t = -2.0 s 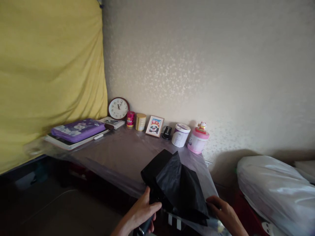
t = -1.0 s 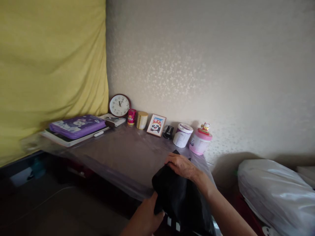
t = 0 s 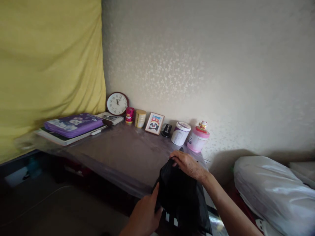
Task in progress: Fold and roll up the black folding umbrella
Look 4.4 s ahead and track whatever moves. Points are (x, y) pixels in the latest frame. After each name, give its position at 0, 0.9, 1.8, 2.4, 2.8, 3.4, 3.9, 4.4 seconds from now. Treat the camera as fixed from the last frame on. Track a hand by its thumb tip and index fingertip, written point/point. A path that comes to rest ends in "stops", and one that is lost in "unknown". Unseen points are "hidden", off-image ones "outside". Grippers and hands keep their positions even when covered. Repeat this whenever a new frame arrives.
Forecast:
black folding umbrella: (180, 193) (177, 189) (177, 188) (177, 188) (176, 189) (180, 192) (180, 190) (176, 190)
right hand: (174, 157)/(170, 159) (164, 163)/(161, 164) (176, 155)/(176, 159) (177, 154)/(176, 157) (170, 158)/(172, 161) (208, 174)/(202, 167) (201, 188)/(190, 184) (174, 165)/(168, 162)

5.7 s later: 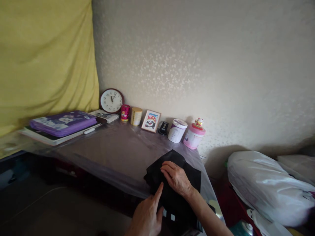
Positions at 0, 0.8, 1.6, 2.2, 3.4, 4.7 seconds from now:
black folding umbrella: (173, 185) (174, 185) (175, 186) (172, 183) (168, 182) (167, 181)
left hand: (160, 208)/(161, 184) (160, 207)/(159, 185) (160, 202)/(157, 182) (159, 199)/(155, 181) (159, 202)/(152, 180) (158, 201)/(156, 180)
right hand: (163, 171)/(160, 169) (152, 175)/(153, 179) (203, 179)/(195, 173) (194, 186)/(187, 185) (158, 160)/(155, 159) (165, 161)/(162, 161)

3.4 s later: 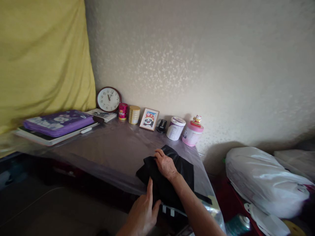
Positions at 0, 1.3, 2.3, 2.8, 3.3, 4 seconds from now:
left hand: (157, 200)/(151, 178) (157, 198)/(154, 177) (157, 196)/(154, 178) (158, 196)/(154, 178) (159, 195)/(154, 178) (160, 193)/(153, 178)
right hand: (156, 158)/(153, 157) (164, 159)/(161, 158) (196, 162)/(193, 162) (191, 165)/(189, 166) (185, 168)/(186, 168) (186, 165)/(180, 166)

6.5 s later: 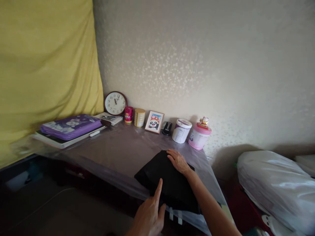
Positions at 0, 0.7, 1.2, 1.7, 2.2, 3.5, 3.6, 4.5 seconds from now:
right hand: (168, 156)/(166, 152) (153, 171)/(153, 177) (167, 157)/(165, 156) (182, 163)/(178, 160) (195, 170)/(192, 169) (168, 157)/(169, 156) (166, 157)/(167, 157) (165, 159)/(164, 154)

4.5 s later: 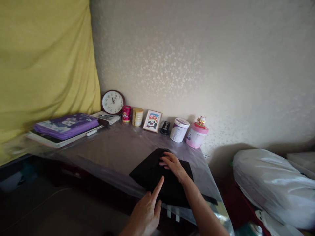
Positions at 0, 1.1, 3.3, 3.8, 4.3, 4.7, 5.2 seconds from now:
black folding umbrella: (162, 177) (162, 177) (196, 190) (176, 178) (177, 181) (177, 180) (173, 181)
left hand: (158, 200)/(161, 178) (159, 199)/(155, 178) (177, 194)/(166, 181) (165, 192)/(153, 177) unknown
right hand: (163, 157)/(162, 153) (166, 150)/(163, 148) unknown

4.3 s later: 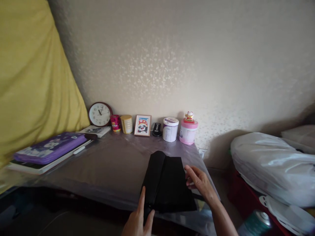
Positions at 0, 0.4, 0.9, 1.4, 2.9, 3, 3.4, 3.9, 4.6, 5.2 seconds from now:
right hand: (186, 167)/(183, 170) (178, 171)/(177, 164) (157, 161)/(161, 154) (150, 166)/(155, 155) (156, 165)/(152, 163) (158, 160)/(154, 157) (143, 181)/(140, 181) (171, 160)/(169, 156) (183, 172)/(184, 168) (182, 185)/(170, 186)

